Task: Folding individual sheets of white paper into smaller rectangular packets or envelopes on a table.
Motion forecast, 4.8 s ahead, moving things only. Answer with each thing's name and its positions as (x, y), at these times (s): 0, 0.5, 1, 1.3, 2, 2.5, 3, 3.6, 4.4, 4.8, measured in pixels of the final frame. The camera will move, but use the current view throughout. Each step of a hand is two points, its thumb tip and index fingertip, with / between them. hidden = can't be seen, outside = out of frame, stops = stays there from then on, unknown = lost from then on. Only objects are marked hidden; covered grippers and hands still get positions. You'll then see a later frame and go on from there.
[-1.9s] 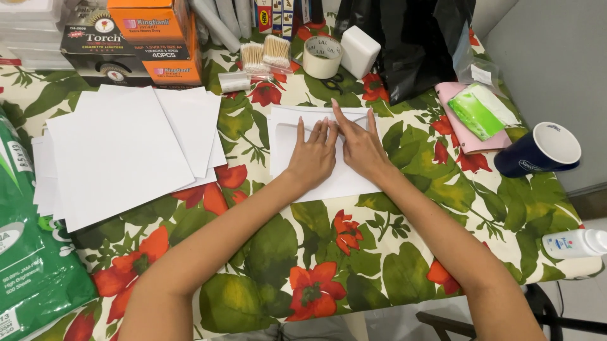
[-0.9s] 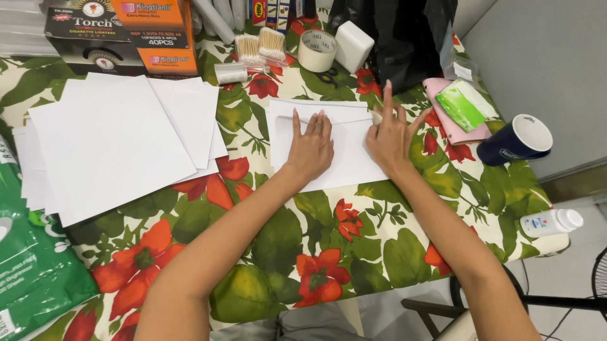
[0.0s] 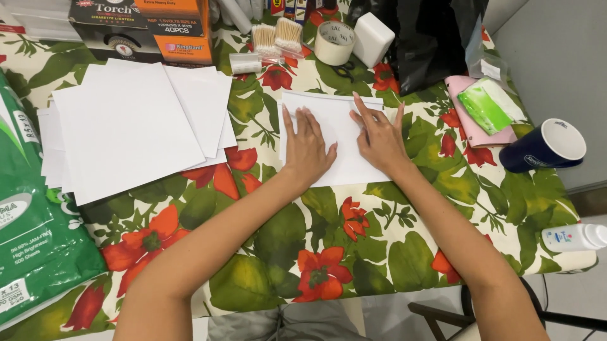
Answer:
white paper sheet: (340, 144) (340, 142) (342, 142) (336, 129) (329, 127) (325, 126) hidden hidden hidden hidden
white paper sheet: (127, 131) (127, 131) (127, 131) (127, 131) (122, 129) (127, 124) (327, 96) (338, 148) (336, 143) (335, 137)
left hand: (337, 144)/(311, 115) (319, 142)/(283, 110) (312, 138)/(285, 102) (280, 157)/(272, 120) (202, 181)/(160, 127) (203, 159)/(178, 126) (336, 168)/(355, 154) (327, 186)/(331, 160) (318, 113)/(328, 99) (317, 108)/(324, 98)
right hand: (364, 133)/(355, 95) (371, 114)/(369, 102) (351, 124)/(359, 114) (350, 97)/(350, 84) (336, 123)/(328, 116) (328, 168)/(319, 162) (410, 98)/(341, 135) (365, 131)/(370, 108) (346, 129)/(344, 93) (341, 110)/(337, 92)

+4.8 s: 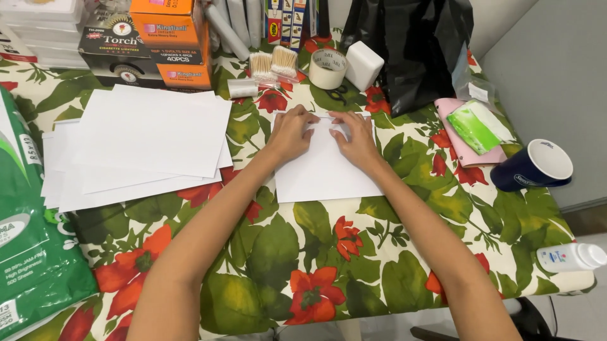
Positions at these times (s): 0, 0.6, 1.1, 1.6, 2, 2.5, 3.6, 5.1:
left hand: (310, 131)/(316, 121) (308, 139)/(319, 125) (311, 138)/(321, 128) (316, 144)/(317, 137) (315, 145)/(317, 138) (313, 145)/(315, 139) (310, 137)/(315, 123) (304, 140)/(305, 126)
right hand: (332, 132)/(328, 116) (343, 137)/(328, 124) (342, 139)/(329, 106) (345, 140)/(330, 117) (351, 145)/(334, 113) (373, 135)/(367, 113) (340, 128)/(334, 127) (335, 141)/(330, 105)

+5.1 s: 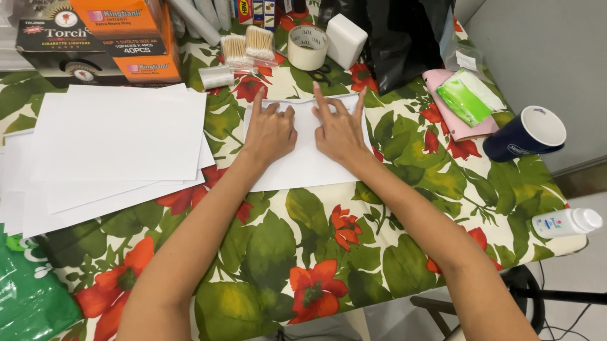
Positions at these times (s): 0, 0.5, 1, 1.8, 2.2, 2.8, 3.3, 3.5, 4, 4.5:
white paper sheet: (307, 145) (306, 143) (308, 145) (318, 160) (339, 160) (356, 155) (351, 131) (327, 134) (314, 143) (313, 142)
left hand: (290, 127)/(290, 111) (287, 125)/(289, 110) (296, 122)/(296, 110) (307, 124)/(306, 124) (325, 132)/(321, 132) (325, 134)/(318, 132) (265, 104)/(266, 106) (254, 112)/(256, 111) (180, 145)/(144, 107) (184, 174)/(166, 142)
right hand: (323, 125)/(314, 86) (354, 121)/(350, 87) (343, 124)/(341, 104) (359, 126)/(354, 108) (346, 120)/(347, 117) (369, 108)/(371, 109) (378, 97)/(378, 92) (356, 103)/(354, 94) (310, 140)/(307, 114) (309, 139)/(306, 114)

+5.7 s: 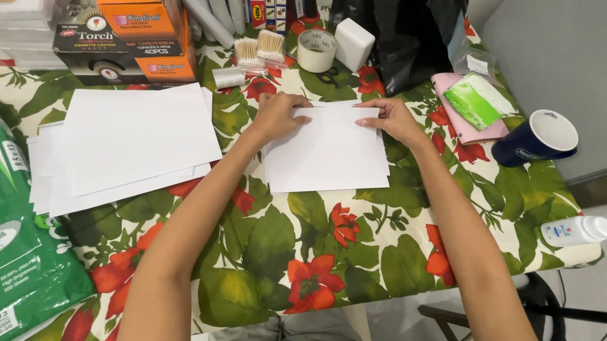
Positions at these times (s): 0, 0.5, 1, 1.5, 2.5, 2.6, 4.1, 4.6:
white paper sheet: (327, 148) (324, 150) (325, 151) (327, 151) (328, 152) (329, 152) (339, 142) (350, 148)
left hand: (308, 121)/(311, 108) (299, 118)/(305, 114) (304, 127)/(313, 99) (309, 137)/(319, 113) (308, 136)/(313, 119) (308, 136)/(313, 118) (362, 127)/(364, 99) (359, 136)/(351, 113)
right hand: (356, 125)/(353, 104) (336, 130)/(320, 101) (336, 128)/(322, 100) (335, 129)/(320, 97) (368, 124)/(359, 104) (378, 123)/(371, 95) (370, 111)/(370, 101) (369, 116)/(369, 106)

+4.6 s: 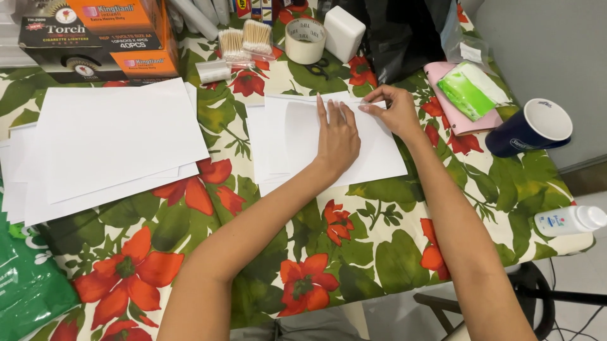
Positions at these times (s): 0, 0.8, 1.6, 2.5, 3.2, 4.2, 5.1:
white paper sheet: (343, 143) (338, 142) (337, 142) (320, 131) (320, 131) hidden hidden
white paper sheet: (121, 136) (121, 136) (121, 136) (117, 130) (286, 154) (317, 145) (319, 147)
left hand: (353, 130)/(345, 107) (376, 126)/(350, 87) (343, 146)/(297, 115) (206, 163)/(166, 126) (358, 198)/(339, 165) (296, 111)/(300, 105) (294, 114)/(300, 110)
right hand: (362, 109)/(362, 99) (365, 109)/(365, 98) (364, 108)/(366, 98) (352, 93)/(364, 75) (332, 125)/(330, 106) (325, 121)/(321, 83) (326, 121)/(322, 79)

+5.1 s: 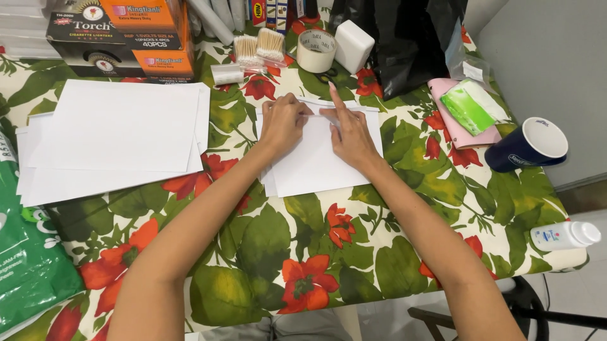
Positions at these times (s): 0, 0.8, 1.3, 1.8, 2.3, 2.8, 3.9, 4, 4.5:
white paper sheet: (324, 152) (328, 154) (326, 153) (329, 153) (329, 157) (351, 156) (335, 150) stops
left hand: (302, 120)/(308, 116) (311, 135)/(314, 116) (310, 135)/(312, 117) (310, 136)/(312, 117) (320, 132)/(330, 124) (307, 126)/(314, 125) (344, 135)/(337, 118) (345, 135)/(336, 117) (349, 134)/(338, 103)
right hand: (333, 128)/(332, 87) (337, 136)/(316, 101) (355, 124)/(344, 94) (385, 117)/(378, 87) (339, 114)/(333, 114) (355, 126)/(352, 117) (348, 125)/(344, 111) (348, 128)/(342, 115) (353, 138)/(348, 108)

